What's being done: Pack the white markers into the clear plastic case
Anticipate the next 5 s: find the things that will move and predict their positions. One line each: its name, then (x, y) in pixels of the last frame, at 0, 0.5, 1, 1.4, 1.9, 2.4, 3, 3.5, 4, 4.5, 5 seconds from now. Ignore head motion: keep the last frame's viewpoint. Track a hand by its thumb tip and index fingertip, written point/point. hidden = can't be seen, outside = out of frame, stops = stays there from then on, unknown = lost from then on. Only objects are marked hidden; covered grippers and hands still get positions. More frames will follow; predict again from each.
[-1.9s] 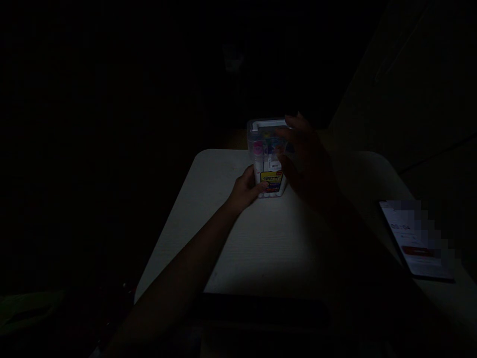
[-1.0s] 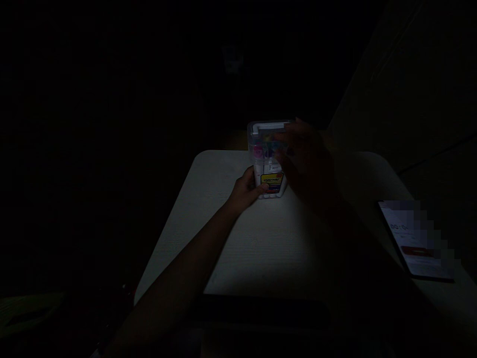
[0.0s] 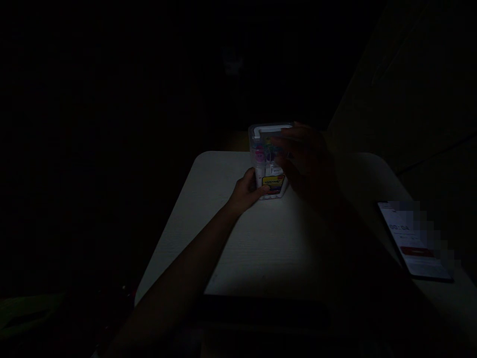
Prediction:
right hand: (281, 158)/(269, 142) (279, 166)/(268, 140) (272, 171)/(270, 141) (275, 172)/(268, 139) (277, 170)/(269, 140) (271, 172)/(266, 137) (273, 163)/(264, 143) (276, 159)/(269, 144) (276, 156)/(267, 143) (275, 162)/(284, 128) (273, 164)/(280, 132)

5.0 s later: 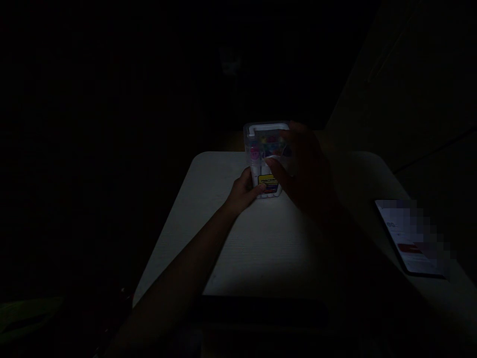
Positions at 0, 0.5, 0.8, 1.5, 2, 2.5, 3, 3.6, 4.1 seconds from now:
right hand: (269, 163)/(275, 131) (271, 161)/(270, 136) (271, 162)/(263, 141) (270, 163)/(263, 140) (273, 160)/(264, 143) (274, 158)/(265, 144) (268, 162)/(263, 144) (272, 163)/(267, 151) (267, 167)/(270, 156)

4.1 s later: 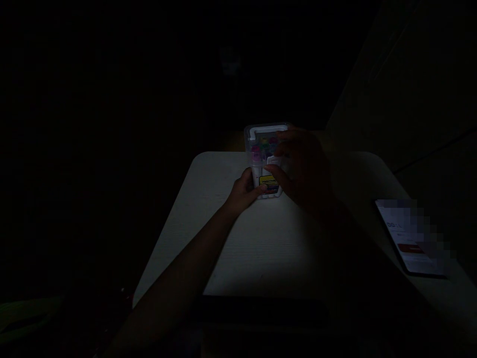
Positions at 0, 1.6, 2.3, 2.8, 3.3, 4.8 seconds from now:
left hand: (266, 187)/(263, 172) (239, 174)/(238, 159) (246, 180)/(240, 169) (263, 196)/(261, 169) (270, 198)/(262, 170) (269, 194)/(261, 169)
right hand: (267, 167)/(271, 156) (293, 174)/(293, 164) (293, 174)/(293, 165) (293, 174)/(293, 165) (303, 145)/(297, 122) (270, 167)/(269, 168)

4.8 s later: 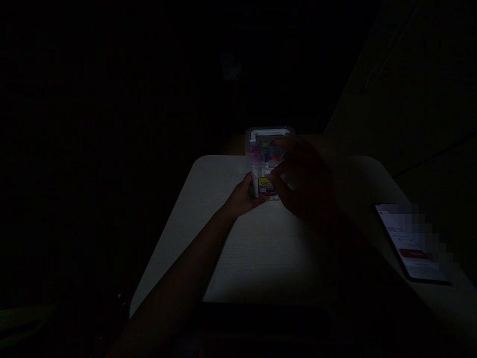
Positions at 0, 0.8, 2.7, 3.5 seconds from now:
clear plastic marker case: (270, 164) (273, 168) (280, 174) (280, 179)
left hand: (270, 199)/(262, 174) (271, 204)/(264, 176) (274, 210)/(271, 186) (272, 209)/(270, 183)
right hand: (271, 173)/(271, 174) (281, 167)/(278, 141) (314, 138)/(296, 130) unknown

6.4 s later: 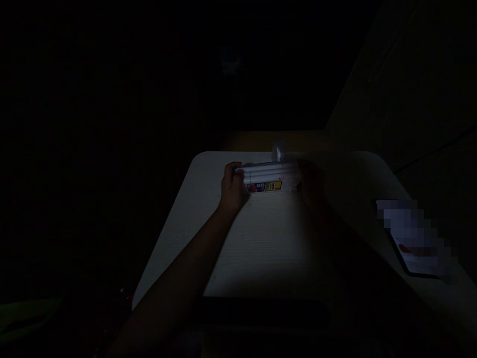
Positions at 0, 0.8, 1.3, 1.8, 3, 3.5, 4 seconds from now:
right hand: (301, 163)/(293, 163) (298, 162)/(292, 165) (297, 164)/(296, 176) (305, 160)/(299, 169) unknown

